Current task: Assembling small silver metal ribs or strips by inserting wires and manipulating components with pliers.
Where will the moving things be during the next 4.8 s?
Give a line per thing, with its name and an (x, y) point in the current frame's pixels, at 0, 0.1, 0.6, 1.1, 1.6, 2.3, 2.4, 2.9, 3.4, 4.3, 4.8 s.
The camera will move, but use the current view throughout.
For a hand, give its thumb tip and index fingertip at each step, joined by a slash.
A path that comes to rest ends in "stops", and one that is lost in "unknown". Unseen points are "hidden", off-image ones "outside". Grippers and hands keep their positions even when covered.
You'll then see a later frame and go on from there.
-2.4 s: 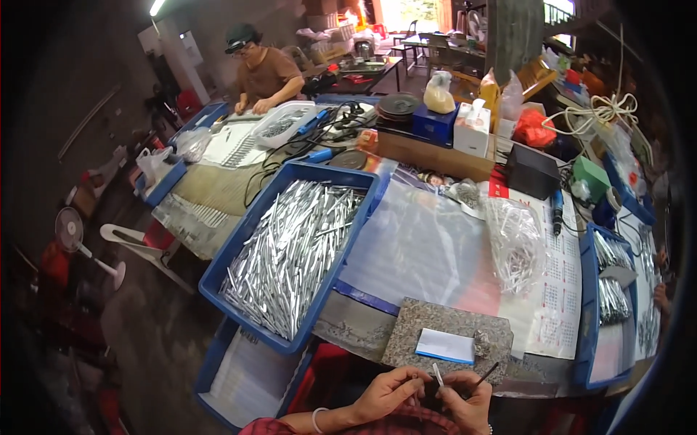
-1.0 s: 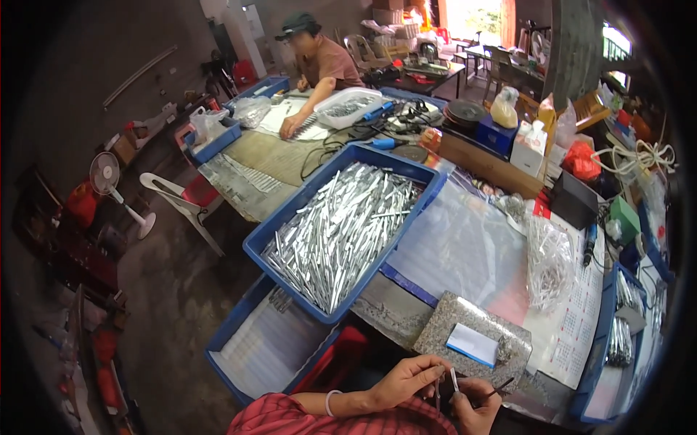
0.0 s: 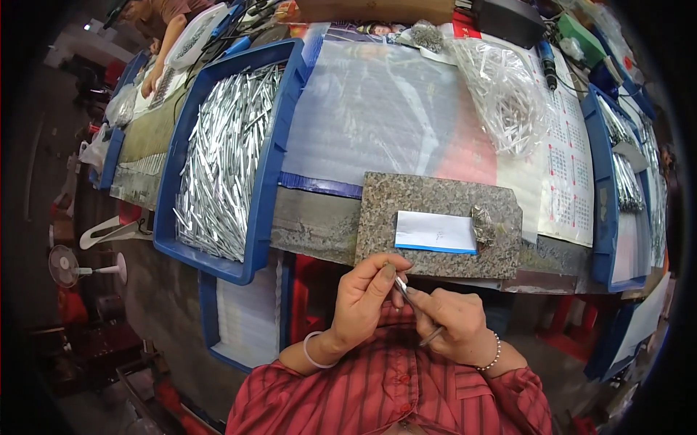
dark-handled thin metal hand tool: (435, 333) (420, 335) (430, 355) (499, 282) (505, 278) (541, 305) (487, 254) (500, 252) (458, 260) (534, 290) (529, 283)
long silver metal strip: (394, 283) (391, 278) (414, 318) (428, 294) (429, 288) (434, 240) (432, 241) (427, 240) (408, 243) (423, 239) (419, 237)
short silver sleeve piece: (401, 285) (396, 280) (416, 286) (436, 292) (437, 287) (446, 239) hidden hidden hidden hidden hidden
left hand: (387, 271)/(406, 263) (384, 268)/(401, 263) (407, 314)/(419, 316) (411, 305)/(422, 292) (413, 298)/(421, 278) (405, 256)/(418, 233) (405, 255)/(418, 233) (398, 249)/(407, 236) (388, 248)/(392, 240) (385, 243)/(387, 237) (379, 244)/(380, 236)
right hand: (418, 314)/(410, 291) (411, 313)/(404, 289) (437, 330)/(417, 318) (450, 286)/(451, 280) (451, 282)/(453, 279) (498, 263)/(489, 247) (473, 248)/(468, 236) (466, 241)/(464, 238) (423, 244)/(428, 244) (530, 265)/(500, 250) (516, 270)/(495, 266)

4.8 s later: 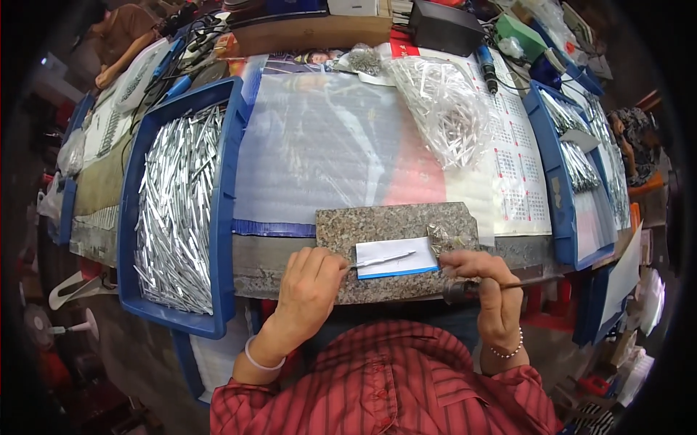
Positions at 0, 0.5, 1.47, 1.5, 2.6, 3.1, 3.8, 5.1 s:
dark-handled thin metal hand tool: (495, 287) (469, 263) (485, 291) (491, 293) (418, 336) (360, 340) (352, 351) (381, 336)
long silver metal strip: (380, 261) (394, 290) (392, 262) (392, 261) (251, 342) (189, 301) hidden hidden
left hand: (342, 274)/(342, 267) (348, 305)/(348, 301) (362, 268)/(360, 263) (362, 268)/(360, 263) (245, 358)/(241, 359) (189, 313)/(187, 313) (343, 353)/(341, 347) (149, 263)/(139, 259)
right hand: (481, 279)/(460, 277) (434, 281)/(429, 267) (522, 279)/(472, 276) (511, 284)/(462, 274) (399, 346)/(386, 351) (354, 351)/(345, 352) (360, 369)/(354, 360) (377, 355)/(374, 345)

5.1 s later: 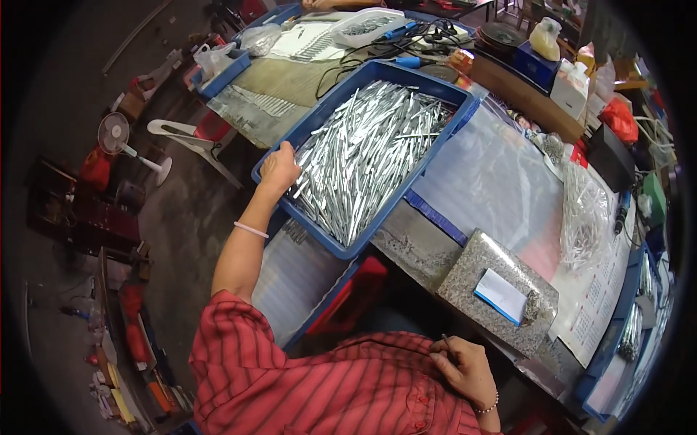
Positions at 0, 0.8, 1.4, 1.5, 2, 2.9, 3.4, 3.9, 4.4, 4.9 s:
dark-handled thin metal hand tool: (449, 347) (495, 327) (534, 357) (544, 354) (595, 288) (577, 322) (508, 373) (483, 376) (467, 390) (550, 338)
long silver metal strip: hidden hidden (500, 351) (496, 344) (481, 318) (472, 332) (480, 336) (478, 325) (472, 339) (496, 300)
short silver sleeve piece: hidden hidden hidden hidden hidden (540, 308) (489, 332) (478, 327) (475, 342) (505, 306)
left hand: (295, 166)/(287, 156) (430, 306)/(444, 298) (482, 351)/(496, 350) (479, 347)/(491, 340) (470, 305)/(475, 300) (469, 310)/(480, 306) (478, 308)/(489, 309) (480, 311)/(489, 313) (465, 330)/(473, 326) (479, 295)/(486, 289)
right hand: (434, 359)/(437, 351) (459, 339)/(472, 316) (505, 353)/(509, 344) (512, 351)/(515, 344) (573, 286)/(574, 283) (548, 314)/(554, 310) (492, 351)/(499, 338) (476, 353)/(484, 335) (479, 360)/(483, 351) (550, 336)/(536, 320)

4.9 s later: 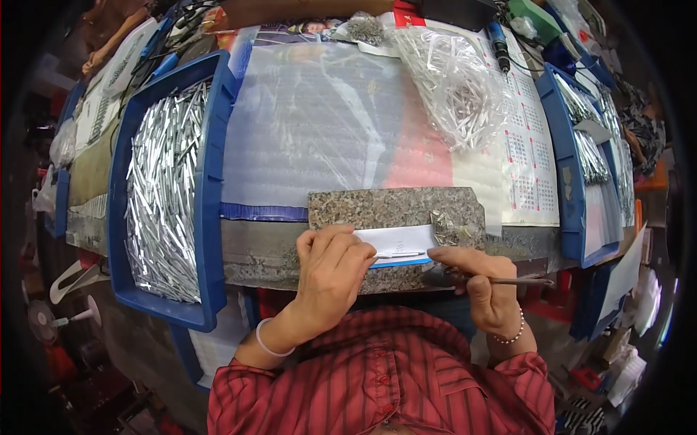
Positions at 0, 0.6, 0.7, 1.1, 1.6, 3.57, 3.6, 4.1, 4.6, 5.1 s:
dark-handled thin metal hand tool: (490, 281) (456, 279) (466, 270) (436, 274) (414, 273) (356, 320) (357, 321) (358, 343) (344, 340) (337, 343)
long silver metal strip: (393, 256) (392, 256) (393, 254) (377, 257) (362, 258) (181, 293) (180, 292) hidden hidden hidden
left hand: (370, 260)/(370, 254) (370, 263)/(372, 253) (369, 262)/(372, 252) (359, 264)/(360, 253) (348, 263)/(349, 250) (179, 310)/(177, 307) (179, 313)/(177, 310) (138, 327)/(136, 327) (193, 288)/(193, 287) (183, 295)/(183, 295)
right hand: (486, 284)/(457, 261) (435, 275)/(431, 256) (433, 267)/(426, 252) (392, 267)/(397, 258) (369, 273)/(376, 256) (348, 332)/(341, 332) (347, 332)/(341, 333) (353, 349)/(347, 344) (346, 349)/(339, 341) (340, 350)/(334, 343)

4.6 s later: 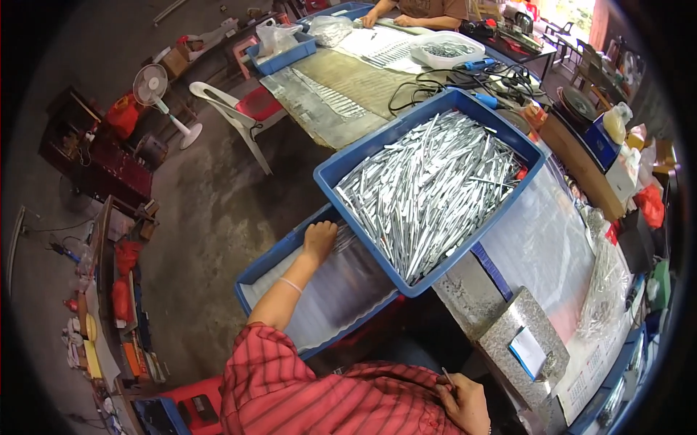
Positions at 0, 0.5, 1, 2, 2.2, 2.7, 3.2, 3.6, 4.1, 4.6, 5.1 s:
dark-handled thin metal hand tool: (450, 381) (446, 379) (447, 379) (445, 382) (446, 382) (523, 369) (554, 397) (549, 393) (509, 403) (606, 376) (602, 295)
long silver metal strip: hidden hidden hidden hidden hidden hidden (521, 385) (509, 375) (478, 395) (496, 371) (483, 372)
left hand: (331, 234)/(332, 233) (325, 230)/(325, 230) (351, 235)/(354, 227) (365, 178)/(366, 159) (365, 173)/(362, 154) (499, 349)/(520, 330) (504, 389)/(516, 378) (499, 362)/(510, 356) (488, 376)/(496, 376) (497, 349)/(499, 350) (486, 352)/(487, 353)
right hand: (444, 387)/(445, 379) (443, 385)/(444, 377) (442, 388)/(444, 381) (438, 394)/(443, 385) (439, 395)/(445, 388) (485, 375)/(502, 359) (531, 389)/(534, 391) (518, 390)/(518, 388) (482, 404)/(481, 402) (597, 365)/(595, 364) (595, 306)/(596, 308)

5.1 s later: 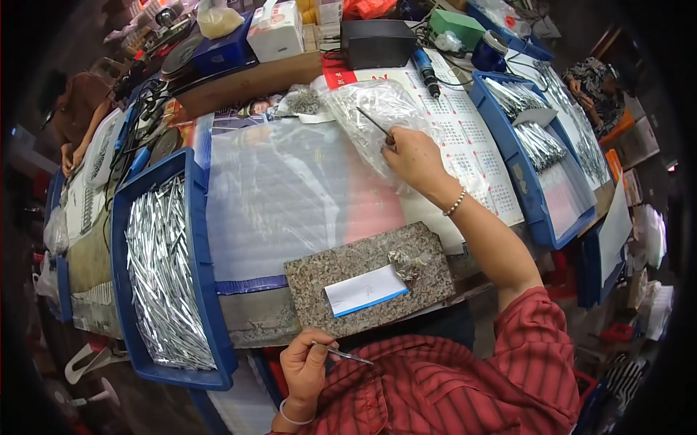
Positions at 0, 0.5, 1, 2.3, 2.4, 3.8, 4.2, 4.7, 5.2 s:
dark-handled thin metal hand tool: (383, 132) (468, 171) (441, 326) (379, 383) (382, 382) (480, 301) (481, 323) (421, 288) (388, 309)
long silver metal strip: (344, 355) (352, 358) (374, 354) (353, 349) (356, 351) (368, 288) (370, 290) (365, 292) (348, 301)
short silver sleeve piece: hidden (419, 173) (382, 329) (358, 349) (360, 352) (382, 284) (381, 285) hidden hidden
left hand: (322, 346)/(329, 339) (330, 348)/(337, 338) (340, 335)/(355, 320) (340, 340)/(345, 342) (344, 345)/(351, 344) (337, 307)/(347, 293) (342, 316)/(348, 293) (341, 314)/(345, 292) (337, 309)/(335, 303)
right hand: (389, 148)/(395, 145) (436, 173)/(437, 170) (400, 338)/(394, 330) (390, 361)/(377, 351) (391, 363)/(381, 354) (492, 294)/(441, 287) (417, 302)/(410, 291) (385, 289)/(390, 281) (351, 309)/(358, 297)

